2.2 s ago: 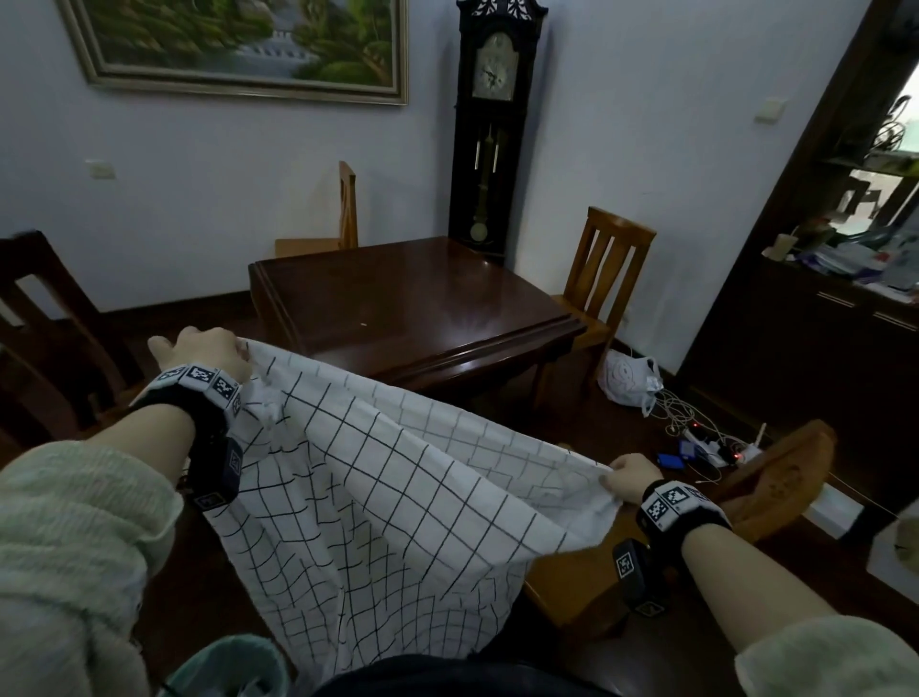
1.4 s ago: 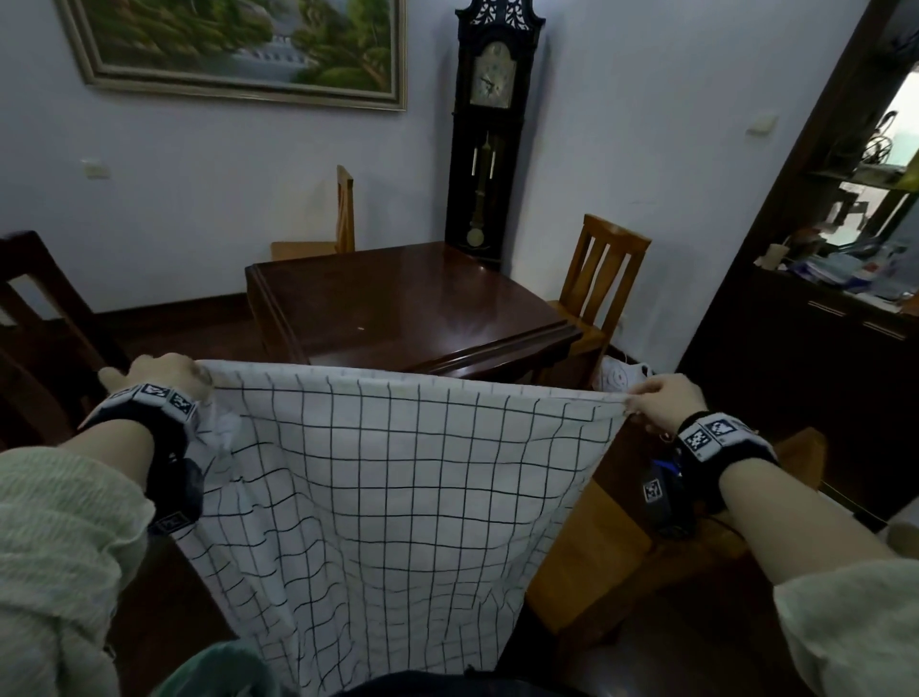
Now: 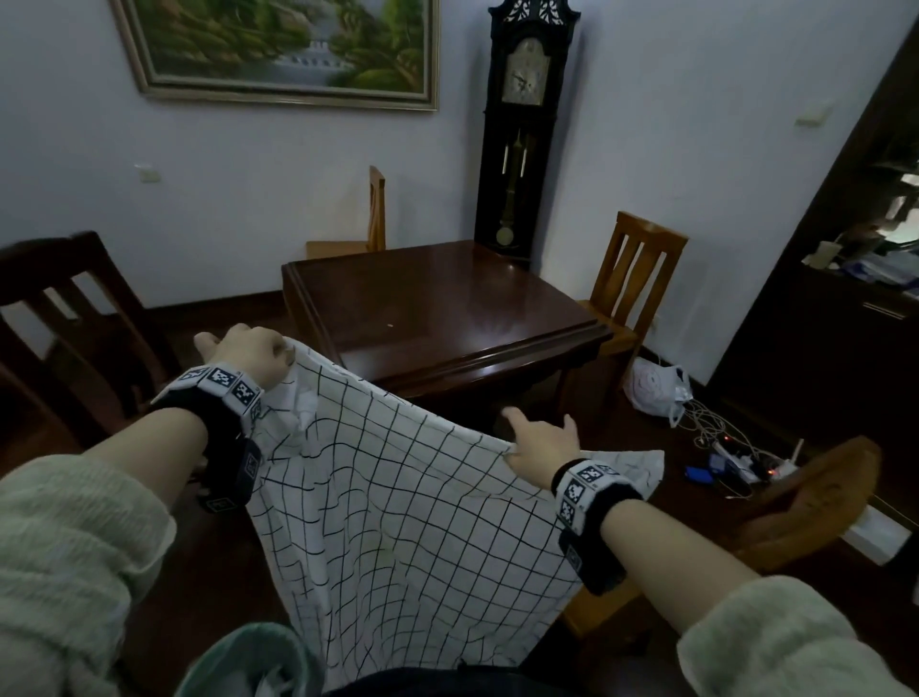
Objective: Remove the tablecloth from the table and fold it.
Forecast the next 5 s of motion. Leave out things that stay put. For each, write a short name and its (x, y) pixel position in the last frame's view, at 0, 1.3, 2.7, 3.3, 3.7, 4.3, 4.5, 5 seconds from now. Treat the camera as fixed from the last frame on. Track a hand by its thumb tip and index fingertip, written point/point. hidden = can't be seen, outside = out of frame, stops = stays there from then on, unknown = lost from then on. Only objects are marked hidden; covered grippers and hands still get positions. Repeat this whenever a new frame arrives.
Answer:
white grid-pattern tablecloth: (402, 525) (409, 505) (438, 509) (443, 573) (446, 583) (443, 586) (440, 596) (416, 604)
left hand: (284, 345)/(282, 369) (264, 321)/(262, 344) (366, 327)/(368, 344) (476, 457)/(480, 475) (483, 476)/(492, 471) (471, 501)/(479, 514) (476, 559)/(482, 572) (411, 557)/(420, 566)
right hand: (505, 450)/(503, 415) (603, 482)/(609, 490) (589, 431)/(581, 441) (489, 458)/(489, 458) (494, 477)/(498, 457) (494, 505)/(488, 504) (500, 550)/(510, 541) (491, 608)/(456, 586)

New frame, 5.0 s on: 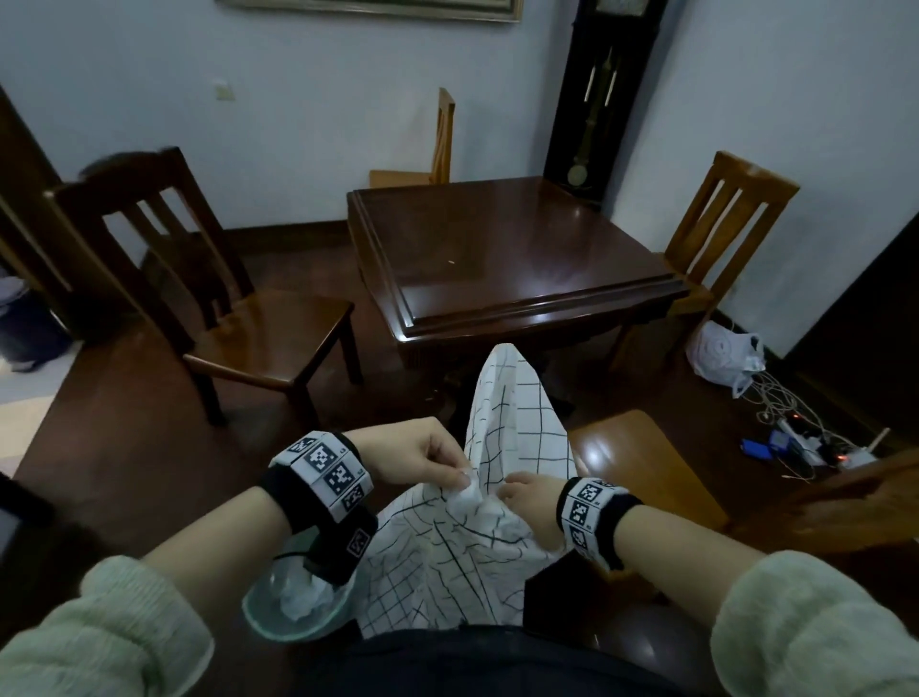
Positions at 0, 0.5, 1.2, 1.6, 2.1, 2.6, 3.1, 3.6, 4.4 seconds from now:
white grid-pattern tablecloth: (467, 525) (450, 493) (454, 438) (497, 394) (510, 429) (482, 385) (492, 402) (502, 418) (513, 398)
left hand: (469, 482)/(476, 492) (440, 358)/(434, 380) (345, 244)/(348, 259) (339, 155)/(335, 176) (362, 205)/(368, 226) (305, 107)/(319, 129) unknown
right hand: (535, 540)/(502, 516) (531, 557)/(570, 522) (628, 419)/(641, 411) (705, 265)/(727, 273) (697, 357)/(724, 351) (689, 240)/(737, 254) unknown

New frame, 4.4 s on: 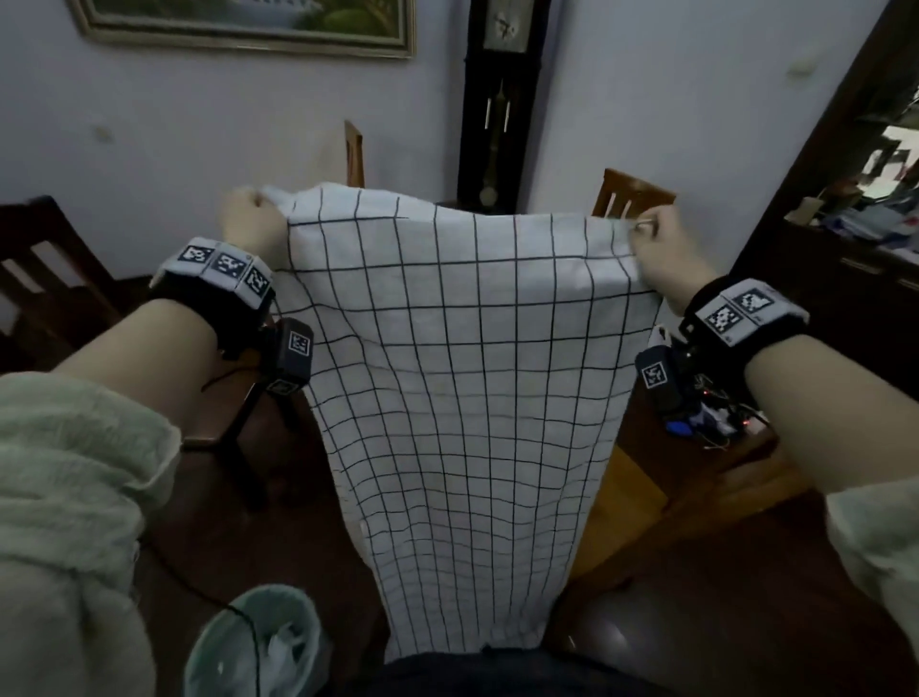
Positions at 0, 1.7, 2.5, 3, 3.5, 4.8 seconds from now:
white grid-pattern tablecloth: (462, 424) (370, 507) (489, 423) (482, 453) (468, 489) (512, 542)
left hand: (265, 201)/(274, 219) (261, 428)/(247, 426) (351, 175)/(328, 180) (348, 263)/(323, 272) (339, 330)/(324, 352) (503, 463)/(486, 466)
right hand: (632, 223)/(632, 224) (543, 407)/(561, 407) (673, 179)/(679, 214) (632, 280)/(648, 294) (600, 335)/(606, 352) (541, 356)/(550, 378)

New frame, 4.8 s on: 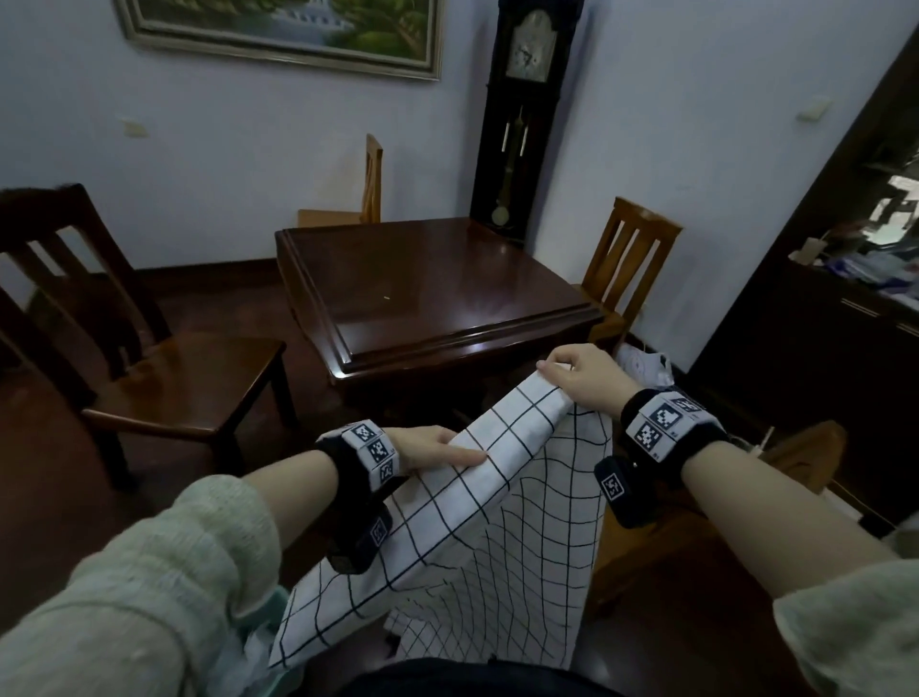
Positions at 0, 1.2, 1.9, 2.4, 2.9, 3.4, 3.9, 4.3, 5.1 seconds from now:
white grid-pattern tablecloth: (495, 539) (494, 524) (499, 534) (486, 549) (473, 554) (495, 580) (474, 569) (455, 555) (412, 564)
left hand: (492, 461)/(477, 466) (448, 433)/(447, 426) (461, 449)/(451, 455) (473, 461)/(440, 472) (437, 453)/(426, 455) (474, 543)/(468, 537) (458, 511)/(447, 484) (439, 477)/(424, 488) (439, 506)/(436, 450)
right hand: (536, 363)/(544, 384) (557, 403)/(572, 419) (582, 400)/(610, 404) (518, 461)/(543, 472) (513, 462)/(527, 478) (511, 495)/(529, 505) (485, 476)/(491, 482) (486, 454)/(506, 473) (462, 470)/(473, 482)

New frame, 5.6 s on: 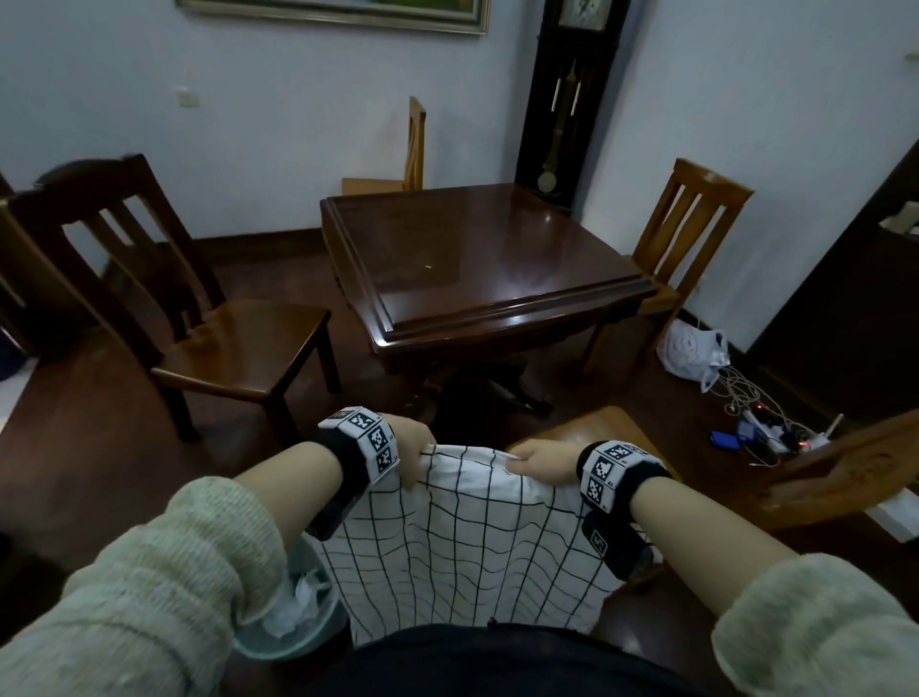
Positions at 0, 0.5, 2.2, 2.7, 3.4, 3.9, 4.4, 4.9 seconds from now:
white grid-pattern tablecloth: (467, 535) (480, 526) (447, 559) (466, 542) (440, 551) (429, 559) (470, 550) (429, 564)
left hand: (410, 484)/(416, 469) (405, 448)/(425, 407) (443, 509)/(447, 482) (413, 483)/(414, 484) (447, 521)/(472, 464) (440, 497)/(432, 498) (423, 507)/(442, 486) (424, 488)/(439, 499)
right hand: (503, 463)/(513, 476) (527, 450)/(531, 469) (490, 496)/(487, 495) (522, 488)/(508, 487) (524, 495)/(520, 483) (469, 491)/(473, 486) (496, 493)/(486, 494) (455, 517)/(474, 493)

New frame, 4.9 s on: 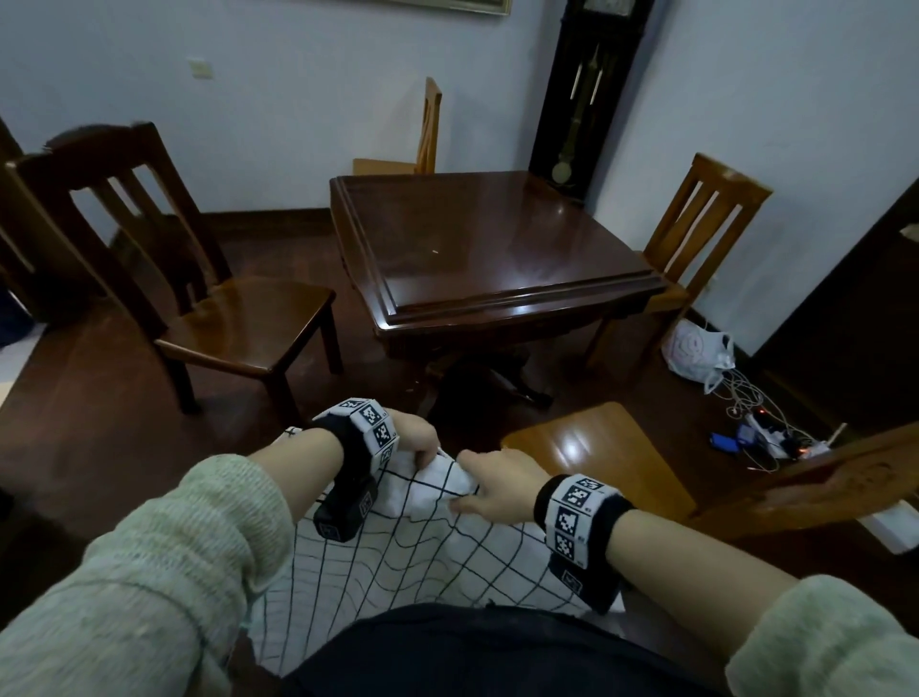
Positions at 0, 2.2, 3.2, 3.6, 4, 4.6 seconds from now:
white grid-pattern tablecloth: (416, 546) (452, 441) (477, 426) (465, 409) (456, 423) (448, 405)
left hand: (416, 470)/(430, 482) (435, 318)/(450, 335) (452, 304)/(485, 329) (444, 306)/(484, 328) (448, 304)/(467, 329) (425, 323)/(464, 351)
right hand: (445, 501)/(465, 478) (494, 352)/(482, 353) (460, 337)/(460, 342) (484, 324)/(467, 330) (438, 337)/(444, 344) (480, 333)/(456, 345)

